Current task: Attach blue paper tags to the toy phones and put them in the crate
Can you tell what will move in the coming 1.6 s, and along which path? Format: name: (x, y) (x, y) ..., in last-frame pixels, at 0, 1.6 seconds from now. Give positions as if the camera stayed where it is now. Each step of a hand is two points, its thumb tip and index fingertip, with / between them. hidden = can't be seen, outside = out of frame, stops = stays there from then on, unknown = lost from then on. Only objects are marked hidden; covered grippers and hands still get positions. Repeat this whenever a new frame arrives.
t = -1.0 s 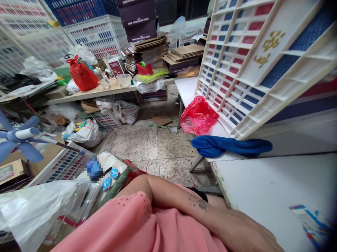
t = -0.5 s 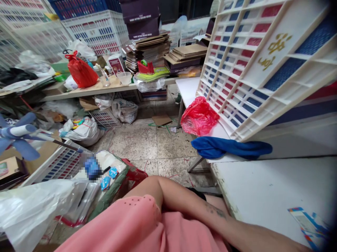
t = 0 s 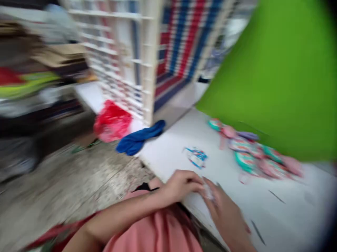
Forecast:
left hand: (206, 186)/(206, 187) (209, 167)/(208, 170)
right hand: (200, 192)/(198, 180) (249, 186)/(240, 187)

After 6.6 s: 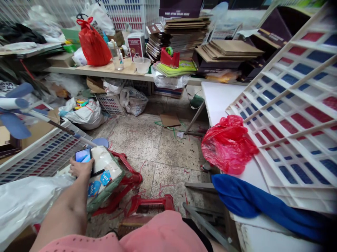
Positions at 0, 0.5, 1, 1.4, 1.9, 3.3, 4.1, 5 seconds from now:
left hand: (95, 157)/(72, 161) (147, 155)/(143, 144) unknown

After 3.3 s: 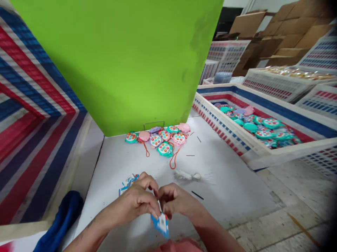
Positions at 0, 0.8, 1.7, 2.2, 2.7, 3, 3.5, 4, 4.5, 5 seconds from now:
blue paper tag: (161, 223) (176, 185) (180, 179) (170, 176) (169, 175) (170, 173) (168, 177) (165, 181) (162, 185) (164, 184)
teal toy phone: (165, 149) (169, 152) (150, 154) (162, 169) (162, 174) (164, 172) (165, 166) (164, 167) (157, 170) (157, 171)
left hand: (161, 212)/(161, 219) (172, 152)/(174, 148) (167, 157)/(168, 158) (171, 159)/(167, 161) (173, 166)/(171, 168) (169, 164)/(173, 162) (176, 185)/(182, 187) (169, 180)/(172, 178) (159, 175)/(160, 174) (159, 176)/(161, 174)
right hand: (163, 212)/(155, 206) (177, 181)/(179, 187) (181, 176)/(181, 181) (171, 170)/(172, 175) (170, 169)/(172, 174) (171, 167)/(171, 165) (170, 170)/(171, 173) (168, 175)/(167, 175) (164, 174)/(161, 176) (164, 175)/(163, 181)

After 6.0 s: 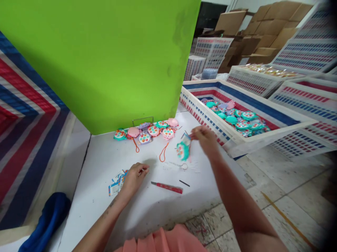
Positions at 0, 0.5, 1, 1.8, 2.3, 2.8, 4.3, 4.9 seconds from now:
blue paper tag: hidden hidden hidden (139, 188) (139, 188) (137, 186) (141, 181) (142, 180)
left hand: (147, 170)/(150, 168) (165, 165)/(168, 162) (152, 166)/(155, 168) (138, 196)/(140, 181) (139, 195)/(140, 179) (139, 195)/(138, 183) (143, 185)/(144, 175) (144, 183)/(148, 173)
right hand: (195, 129)/(194, 132) (183, 150)/(179, 149) (167, 166)/(164, 167) (159, 177)/(164, 177) (156, 177)/(157, 179) (154, 179)/(155, 181) (147, 182)/(145, 185) (148, 181)/(146, 184)

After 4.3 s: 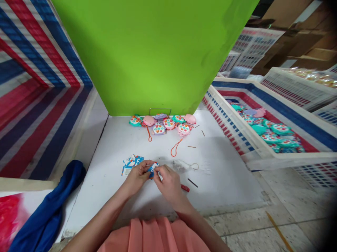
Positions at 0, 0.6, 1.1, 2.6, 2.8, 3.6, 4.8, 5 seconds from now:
blue paper tag: (153, 169) (154, 169) (154, 170) (160, 166) (161, 166) (165, 167) (168, 156) (169, 154)
teal toy phone: (135, 121) (135, 121) (135, 121) (138, 126) (139, 136) (134, 134) (160, 156) (160, 155)
left hand: (154, 174)/(156, 165) (155, 172)/(159, 164) (154, 167)/(154, 164) (147, 150)/(150, 145) (146, 152)/(148, 152) (145, 139)/(146, 141) (162, 148)/(159, 150) (161, 147)/(160, 144)
right hand: (158, 172)/(155, 174) (159, 172)/(156, 174) (158, 166)/(157, 168) (161, 166)/(161, 170) (163, 167)/(161, 171) (165, 167)/(164, 171) (167, 154)/(165, 156) (165, 154)/(164, 152)

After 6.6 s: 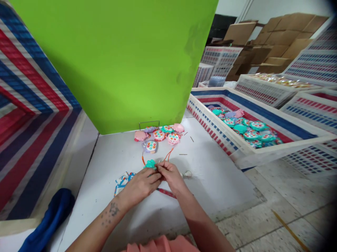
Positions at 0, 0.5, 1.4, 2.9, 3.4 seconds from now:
blue paper tag: hidden hidden (147, 178) (155, 173) hidden
teal toy phone: (151, 165) (151, 165) (151, 179) (150, 176) (236, 119)
left hand: (159, 183)/(165, 181) (155, 177)/(158, 173) (148, 173)/(148, 172) (149, 174)/(150, 168) (150, 178)/(153, 175)
right hand: (156, 166)/(156, 167) (155, 167)/(155, 169) (154, 171)/(150, 172) (159, 166)/(157, 170) (229, 126)/(235, 118)

